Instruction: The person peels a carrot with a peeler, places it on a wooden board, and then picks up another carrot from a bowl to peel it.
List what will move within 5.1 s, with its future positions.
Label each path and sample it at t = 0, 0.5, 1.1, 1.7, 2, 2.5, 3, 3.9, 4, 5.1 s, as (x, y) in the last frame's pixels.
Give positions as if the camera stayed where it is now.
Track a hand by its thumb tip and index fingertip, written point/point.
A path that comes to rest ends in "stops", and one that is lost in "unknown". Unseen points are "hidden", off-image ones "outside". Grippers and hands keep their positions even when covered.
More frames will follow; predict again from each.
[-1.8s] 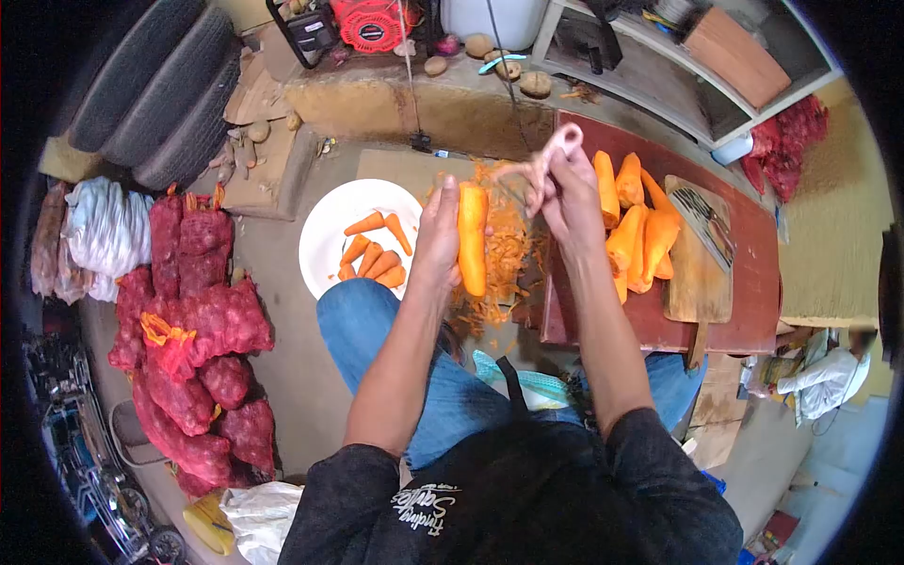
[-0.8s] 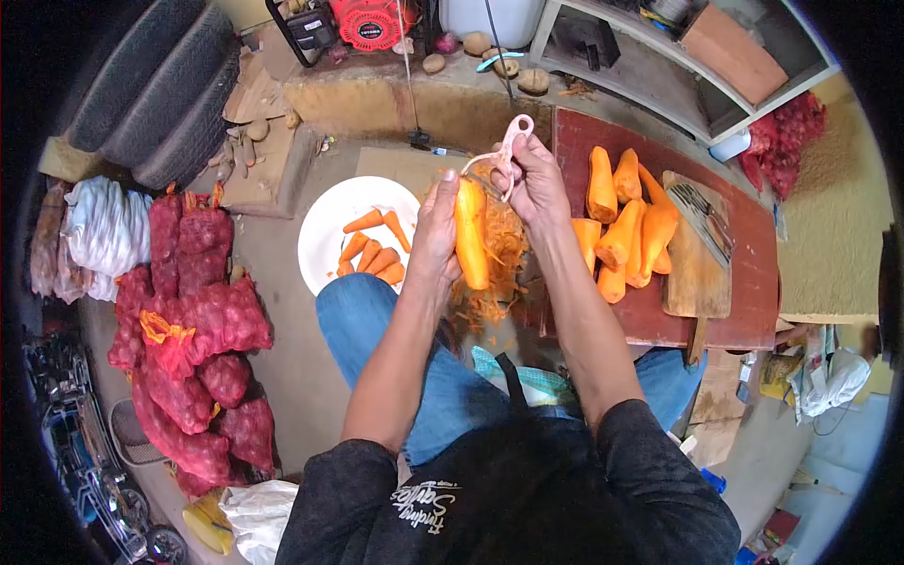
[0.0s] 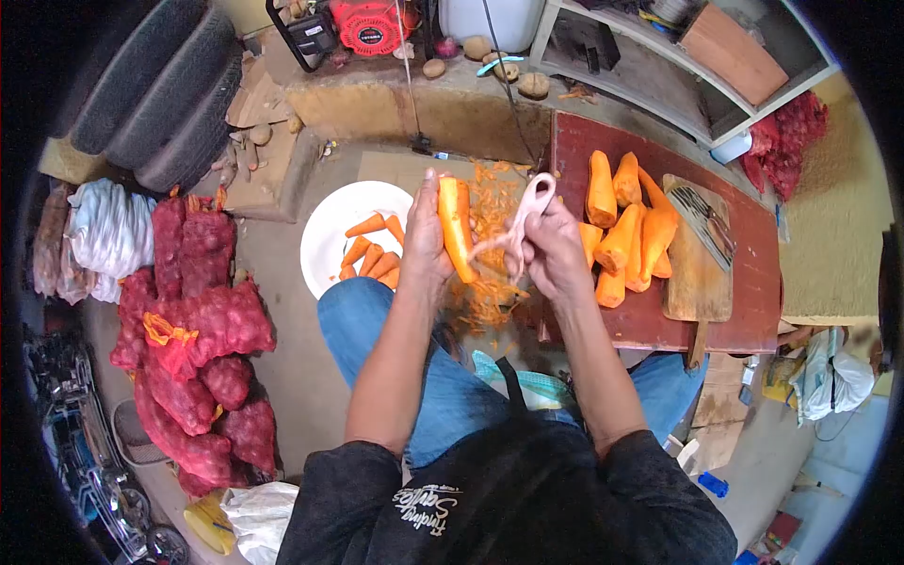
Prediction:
pink Y-shaped peeler: (517, 233) (497, 194) (503, 252) (497, 230) (538, 151) (504, 252) (500, 228) (509, 233) (520, 200) (518, 176)
large peeled carrot: (456, 229) (468, 242) (464, 232) (471, 240) (473, 243) (466, 237) (477, 247) (476, 240) (477, 245) (481, 251)
left hand: (423, 173)/(453, 179) (444, 179)/(475, 193) (433, 174)/(463, 185) (440, 174)/(477, 184) (448, 178)/(481, 194) (455, 181)/(467, 191) (471, 182)/(485, 191) (457, 178)/(482, 195) (455, 181)/(490, 196) (462, 178)/(489, 189)
right hand: (533, 212)/(525, 204) (514, 170)/(505, 167) (519, 229)/(510, 210) (512, 208)/(505, 199) (555, 133)/(550, 134) (509, 236)/(506, 220) (507, 200)/(498, 194) (518, 213)/(512, 206) (528, 185)/(525, 180) (529, 157)/(527, 153)

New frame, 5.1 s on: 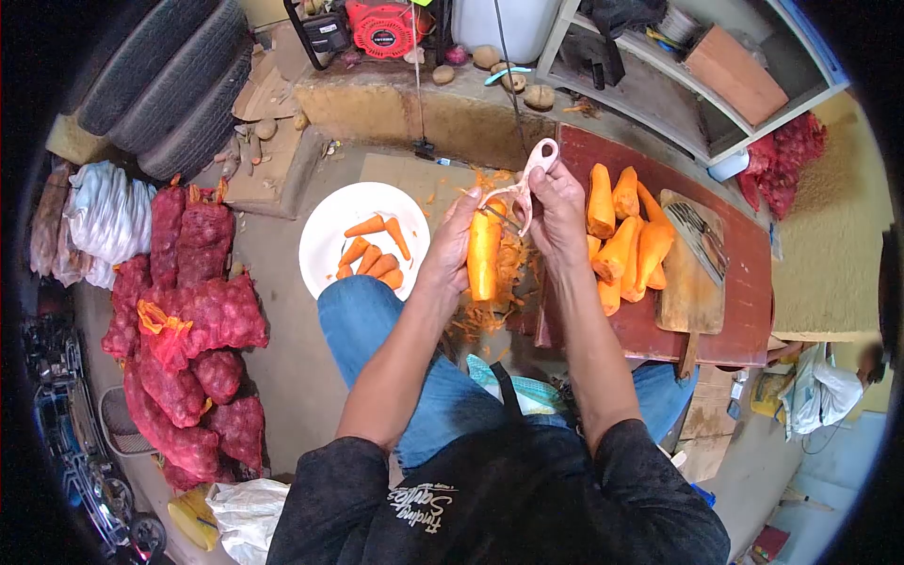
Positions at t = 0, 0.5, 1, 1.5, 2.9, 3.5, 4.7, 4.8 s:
pink Y-shaped peeler: (524, 184) (521, 233) (522, 218) (518, 219) (502, 254) (498, 188) (532, 165) (544, 176)
left hand: (471, 183)/(495, 195) (475, 186)/(496, 199) (476, 187)/(496, 202) (474, 188)/(493, 198) (457, 184)/(491, 197) (449, 186)/(475, 199) (465, 191)/(493, 211) (459, 182)/(485, 203)
right hand: (536, 166)/(534, 163) (535, 213)/(532, 197) (532, 201)/(531, 188) (525, 201)/(522, 190) (513, 238)/(504, 215) (508, 171)/(504, 164) (544, 150)/(542, 149) (553, 164)/(552, 161)

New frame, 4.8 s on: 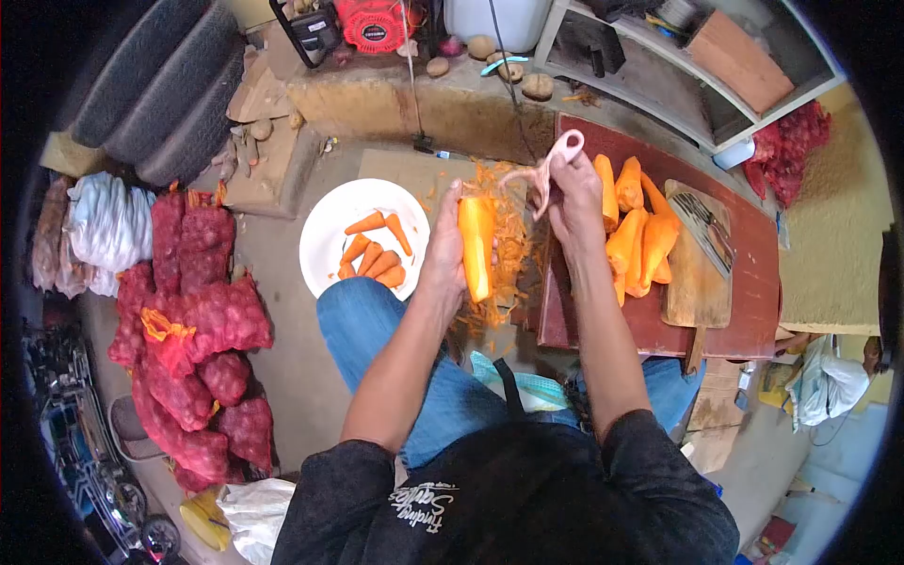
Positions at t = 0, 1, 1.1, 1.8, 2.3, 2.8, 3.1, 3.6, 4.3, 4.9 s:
pink Y-shaped peeler: (542, 171) (516, 256) (510, 253) (526, 270) (566, 314) (566, 315) (593, 285) (573, 216) (569, 189) (575, 195)
large peeled carrot: (476, 247) (479, 245) (481, 245) (471, 242) (469, 211) (504, 251) (512, 246) (503, 251) (509, 268) (514, 262)
left hand: (454, 181)/(482, 201) (447, 180)/(484, 199) (448, 178)/(486, 197) (448, 178)/(479, 205) (456, 188)/(483, 198) (527, 228)/(514, 190) (531, 265)/(516, 180) (527, 274)/(523, 207) (528, 291)/(541, 247) (527, 286)/(534, 245)
right hand: (551, 158)/(551, 155) (529, 242)/(521, 219) (522, 234)/(514, 213) (541, 256)/(534, 235) (566, 309)/(569, 289) (560, 329)/(566, 315) (603, 277)/(604, 260) (593, 200)/(586, 191) (580, 172)/(577, 167) (584, 179)/(581, 169)

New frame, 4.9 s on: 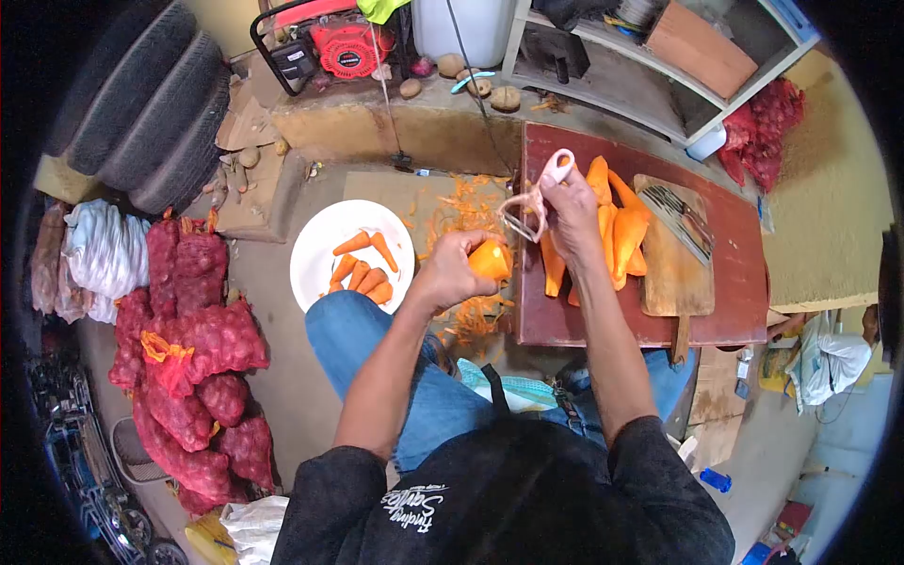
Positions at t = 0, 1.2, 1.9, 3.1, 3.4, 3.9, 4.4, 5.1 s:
pink Y-shaped peeler: (535, 195) (536, 215) (537, 218) (515, 208) (520, 188) (647, 317) (648, 348) (510, 320)
large peeled carrot: (483, 264) (492, 269) (494, 269) (460, 269) (468, 276) (522, 258) (605, 205) (619, 210)
left hand: (497, 285)/(502, 247) (504, 287)/(502, 262) (501, 281)/(505, 242) (471, 276)/(488, 250) (472, 301)/(497, 274) (553, 266)/(541, 221) (633, 221)/(613, 184) (346, 244)/(339, 240)
right hand: (542, 179)/(540, 171) (554, 192)/(547, 189) (547, 194)/(545, 195) (533, 188)/(522, 183) (538, 173)/(530, 171) (667, 301)/(661, 284) (665, 336)/(658, 327) (506, 323)/(505, 310)

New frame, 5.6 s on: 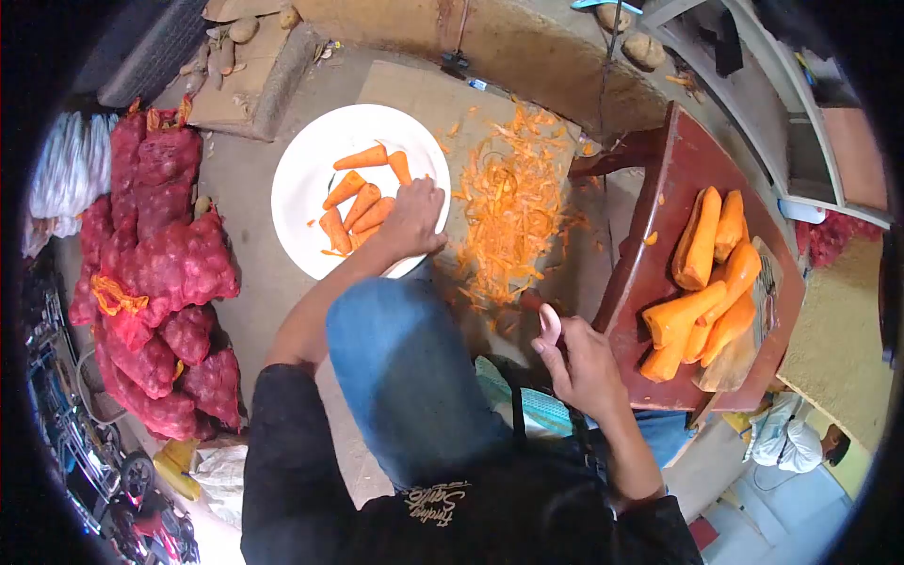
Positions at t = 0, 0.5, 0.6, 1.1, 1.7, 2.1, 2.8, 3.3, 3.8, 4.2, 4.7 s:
pink Y-shaped peeler: (551, 332) (551, 322) (554, 322) (555, 322) (615, 403) (729, 415) (728, 399) (740, 401) (740, 451) (630, 338) (616, 343)
large peeled carrot: (732, 280) (732, 280) (732, 280) (732, 280) (732, 280) (732, 280) (732, 280) (748, 312) stops
tapered peeled carrot: hidden hidden hidden hidden (643, 157) (694, 226) (733, 248) (741, 250) (725, 253) stops
thick peeled carrot: (696, 239) (696, 239) (696, 239) (696, 239) (696, 239) (696, 239) (735, 262) (745, 269) (737, 268) stops
wooden cutting board: (746, 328) (746, 328) (746, 328) (746, 328) (746, 328) (746, 328) (743, 333) (753, 335) (760, 342) stops
left hand: (440, 223)/(438, 203) (446, 251)/(443, 241) (428, 249)/(430, 240) (456, 254)/(454, 248) (641, 149)/(642, 118) (699, 227)/(701, 189) (743, 276)/(742, 214) (751, 281)/(751, 227) (710, 258)/(706, 213) (367, 204)/(363, 189) (407, 177)/(389, 171)
right hand: (541, 346)/(553, 330) (544, 343)/(554, 327) (544, 343)/(555, 328) (552, 347)/(549, 300) (610, 419)/(613, 403) (725, 419)/(742, 405) (720, 404)/(738, 392) (733, 405)/(747, 396) (765, 435)/(752, 427) (695, 302)/(653, 306) (665, 300)/(629, 308)

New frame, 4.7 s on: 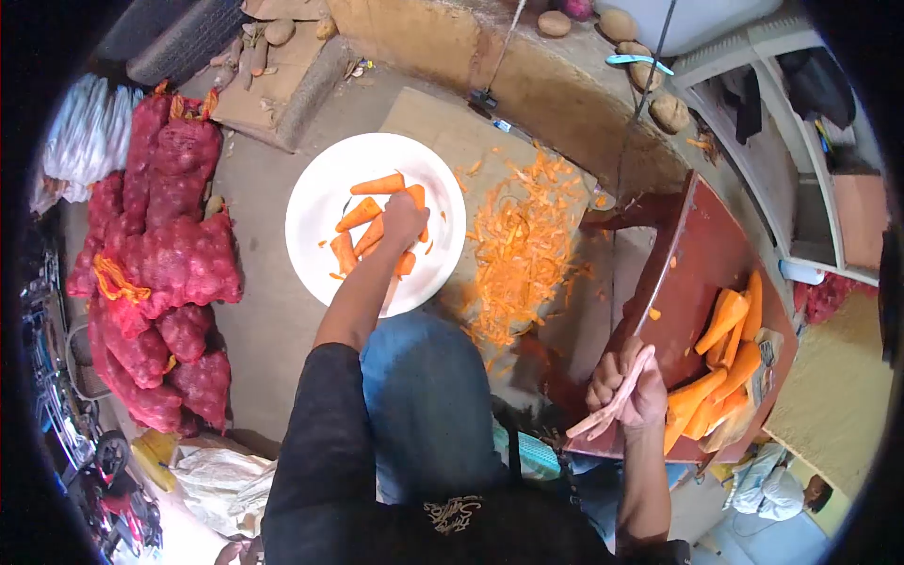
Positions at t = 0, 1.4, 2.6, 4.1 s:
pink Y-shaped peeler: (613, 405) (647, 463) (700, 349) (696, 331)
slim unpeeled carrot: (418, 209) (609, 344) (605, 370) (595, 366)
left hand: (424, 213)/(407, 203) (633, 305)/(640, 311) (638, 325)/(652, 330) (627, 313)/(649, 316)
right hand: (663, 369)/(629, 373) (667, 474)/(661, 437) (738, 344)/(726, 331) (733, 312)/(727, 292)

